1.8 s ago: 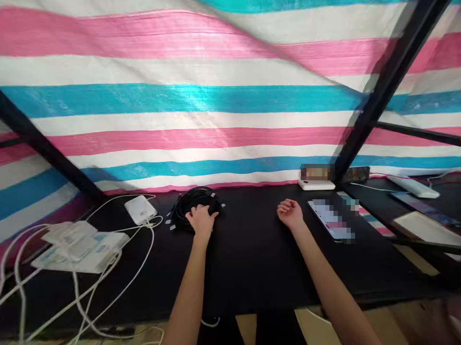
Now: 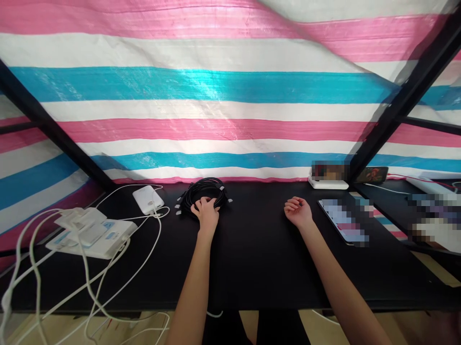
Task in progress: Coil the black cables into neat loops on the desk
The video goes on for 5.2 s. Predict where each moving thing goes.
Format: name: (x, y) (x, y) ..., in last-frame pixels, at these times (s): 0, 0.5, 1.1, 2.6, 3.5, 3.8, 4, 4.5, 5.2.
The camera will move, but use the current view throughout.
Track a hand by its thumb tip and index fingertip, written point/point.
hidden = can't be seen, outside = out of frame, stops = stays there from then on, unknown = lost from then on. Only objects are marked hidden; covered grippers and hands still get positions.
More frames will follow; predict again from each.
black cable with silver plugs: (202, 195) (202, 193) (202, 193) (203, 191) (191, 181) (181, 184) (178, 184) (169, 179) (266, 205)
left hand: (215, 208)/(219, 201) (219, 199)/(218, 197) (217, 198)/(218, 197) (215, 198)/(216, 197) (198, 193)/(200, 191) (189, 195)/(190, 192) (182, 198)/(184, 194) (181, 200)/(179, 193) (254, 209)/(254, 209)

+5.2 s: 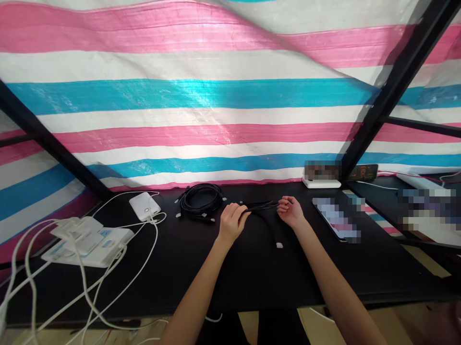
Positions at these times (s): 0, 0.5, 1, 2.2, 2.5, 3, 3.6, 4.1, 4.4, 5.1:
black cable with silver plugs: (258, 207) (252, 207) (252, 207) (249, 202) (249, 200) (255, 199) (253, 201) (255, 202) (255, 202) (256, 193)
left hand: (248, 211)/(248, 211) (256, 217)/(250, 228) (241, 205)/(243, 208) (225, 203)/(228, 205) (219, 201)/(222, 204) (210, 200)/(215, 204) (235, 201)/(233, 219) (263, 222)/(259, 221) (261, 222)/(258, 225) (230, 199)/(217, 189)
right hand: (284, 198)/(288, 199) (276, 200)/(276, 201) (269, 206)/(269, 205) (271, 194)/(267, 191) (275, 194)/(270, 190) (316, 182)/(305, 182) (278, 205)/(270, 199) (265, 212)/(259, 207) (263, 212)/(259, 209) (266, 199)/(265, 195)

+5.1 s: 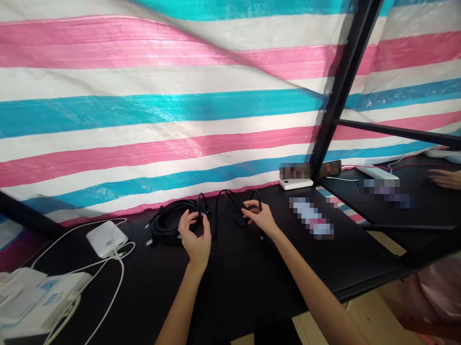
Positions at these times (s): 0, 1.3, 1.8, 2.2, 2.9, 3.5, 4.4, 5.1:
left hand: (205, 218)/(188, 209) (219, 219)/(224, 240) (222, 223)/(227, 239) (218, 219)/(223, 227) (238, 231)/(232, 243) (220, 219)/(221, 221) (245, 235)/(244, 229) (225, 223)/(224, 225)
right hand: (243, 210)/(243, 206) (246, 201)/(243, 203) (251, 198)/(250, 201) (258, 195)/(250, 201) (233, 222)/(232, 221) (236, 215)/(233, 215) (242, 208)/(239, 206) (238, 214)/(233, 209)

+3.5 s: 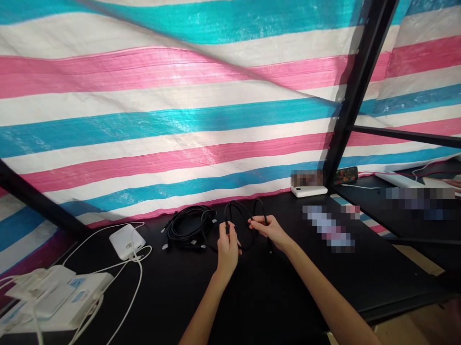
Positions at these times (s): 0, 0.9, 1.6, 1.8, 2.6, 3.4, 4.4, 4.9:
left hand: (234, 225)/(234, 227) (259, 242)/(258, 236) (239, 229)/(238, 231) (242, 232)/(241, 223) (222, 228)/(223, 231) (231, 226)/(230, 220) (244, 239)/(254, 231) (241, 240)/(253, 229)
right hand: (250, 222)/(246, 222) (256, 215)/(253, 213) (252, 221)/(246, 215) (249, 234)/(244, 230) (252, 215)/(252, 211) (268, 209)/(267, 228) (251, 218)/(242, 219) (253, 214)/(245, 223)

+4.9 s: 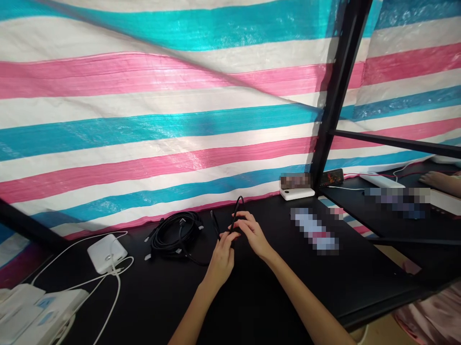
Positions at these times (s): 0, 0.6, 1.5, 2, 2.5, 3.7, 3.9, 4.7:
black cable with silver plugs: (230, 220) (229, 224) (223, 234) (222, 239) (226, 234) (248, 207) (245, 207) (232, 211)
left hand: (227, 248)/(239, 236) (224, 244)/(236, 245) (191, 243)/(207, 242) (194, 242)/(208, 242) (209, 242)/(222, 243) (205, 243)/(215, 240) (207, 245)/(218, 243) (208, 238)/(212, 230)
right hand: (237, 221)/(229, 231) (256, 207)/(253, 217) (260, 208)/(256, 213) (259, 214)/(257, 213) (219, 259)/(217, 248) (293, 207)/(284, 205) (292, 205)/(284, 205) (252, 212)/(248, 207)

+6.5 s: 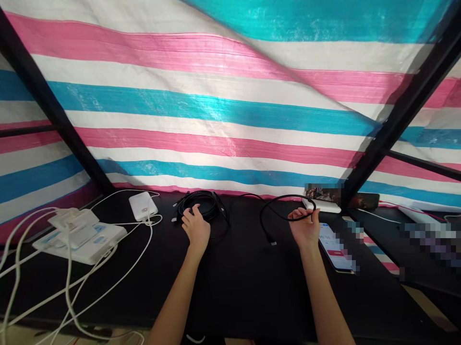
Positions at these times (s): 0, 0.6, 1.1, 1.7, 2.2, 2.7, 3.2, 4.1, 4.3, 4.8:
black cable with silver plugs: (262, 204) (260, 205) (253, 205) (249, 212) (248, 216) (247, 231) (245, 236) (245, 259) (242, 257) (247, 240)
left hand: (198, 222)/(199, 206) (221, 216)/(210, 195) (235, 212)/(234, 203) (239, 212)/(249, 217) (251, 226)/(242, 233) (228, 215)/(222, 233) (235, 214)/(235, 212) (249, 218)/(253, 221) (241, 211)/(251, 219) (238, 212)/(238, 208)
right hand: (318, 206)/(309, 214) (320, 206)/(310, 214) (313, 205)/(304, 216) (293, 207)/(287, 208) (274, 212)/(277, 199) (275, 209)/(267, 208) (279, 223)/(273, 209) (259, 220)/(264, 208) (266, 213)/(268, 206) (280, 209)/(284, 210)

